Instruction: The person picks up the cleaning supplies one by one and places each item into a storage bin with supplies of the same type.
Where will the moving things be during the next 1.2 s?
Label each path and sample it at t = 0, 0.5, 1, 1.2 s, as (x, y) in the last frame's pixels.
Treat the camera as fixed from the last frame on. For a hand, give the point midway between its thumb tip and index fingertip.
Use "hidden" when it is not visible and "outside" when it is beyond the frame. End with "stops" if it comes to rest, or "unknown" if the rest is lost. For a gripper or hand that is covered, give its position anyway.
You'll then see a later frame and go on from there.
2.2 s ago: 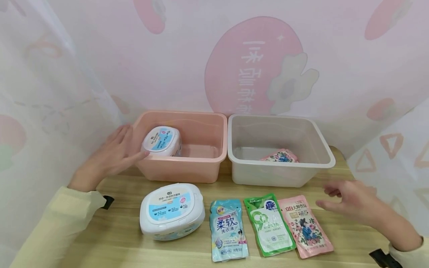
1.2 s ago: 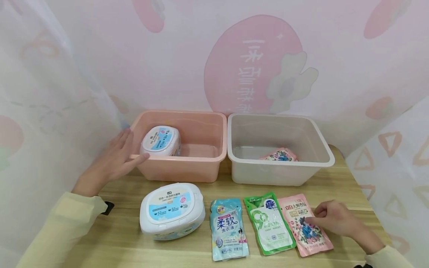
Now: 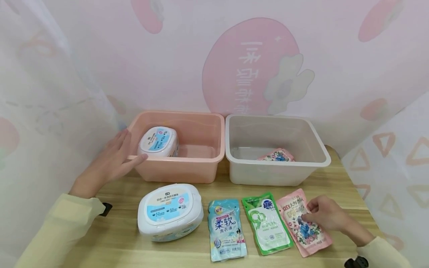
pink detergent pouch: (304, 222) (313, 214) (320, 201) (322, 193)
right hand: (295, 217) (301, 210) (309, 199) (312, 191)

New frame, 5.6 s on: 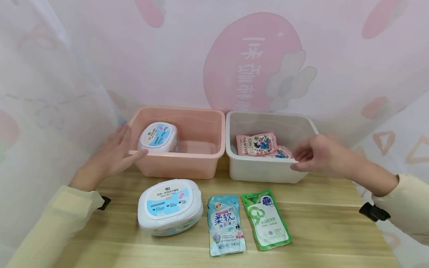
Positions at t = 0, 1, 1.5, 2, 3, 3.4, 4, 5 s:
green detergent pouch: (265, 220) (265, 220) (265, 220) (266, 220) (267, 216) (276, 207) (289, 189) (298, 135)
right hand: (282, 164) (272, 204) (270, 210) (265, 213) (262, 207) (269, 200) (284, 183) (291, 129)

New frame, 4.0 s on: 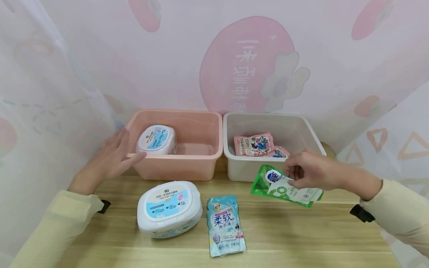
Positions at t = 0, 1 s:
green detergent pouch: (286, 187) (293, 135)
right hand: (281, 181) (286, 129)

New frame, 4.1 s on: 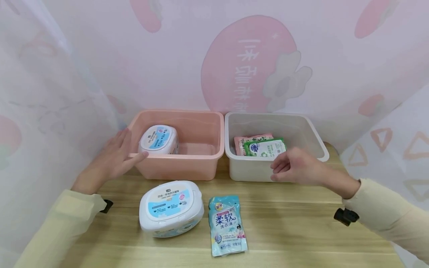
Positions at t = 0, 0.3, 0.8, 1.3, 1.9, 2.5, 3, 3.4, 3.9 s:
blue detergent pouch: (227, 226) (227, 226) (227, 226) (227, 226) (226, 225) (230, 225) (247, 210) (262, 194) (278, 163)
right hand: (262, 176) (257, 189) (246, 206) (235, 219) (229, 224) (228, 221) (242, 207) (259, 191) (275, 160)

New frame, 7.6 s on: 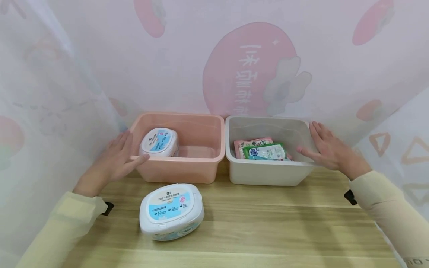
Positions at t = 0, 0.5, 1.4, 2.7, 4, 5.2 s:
white laundry pod tub with blue label: (172, 211) (172, 211) (172, 211) (172, 211) (173, 211) (177, 200)

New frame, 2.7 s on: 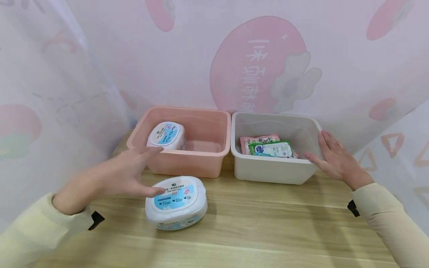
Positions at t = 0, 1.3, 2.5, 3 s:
white laundry pod tub with blue label: (176, 203) (177, 202) (181, 191) (188, 158)
left hand: (159, 168) (173, 196) (179, 181) (185, 152)

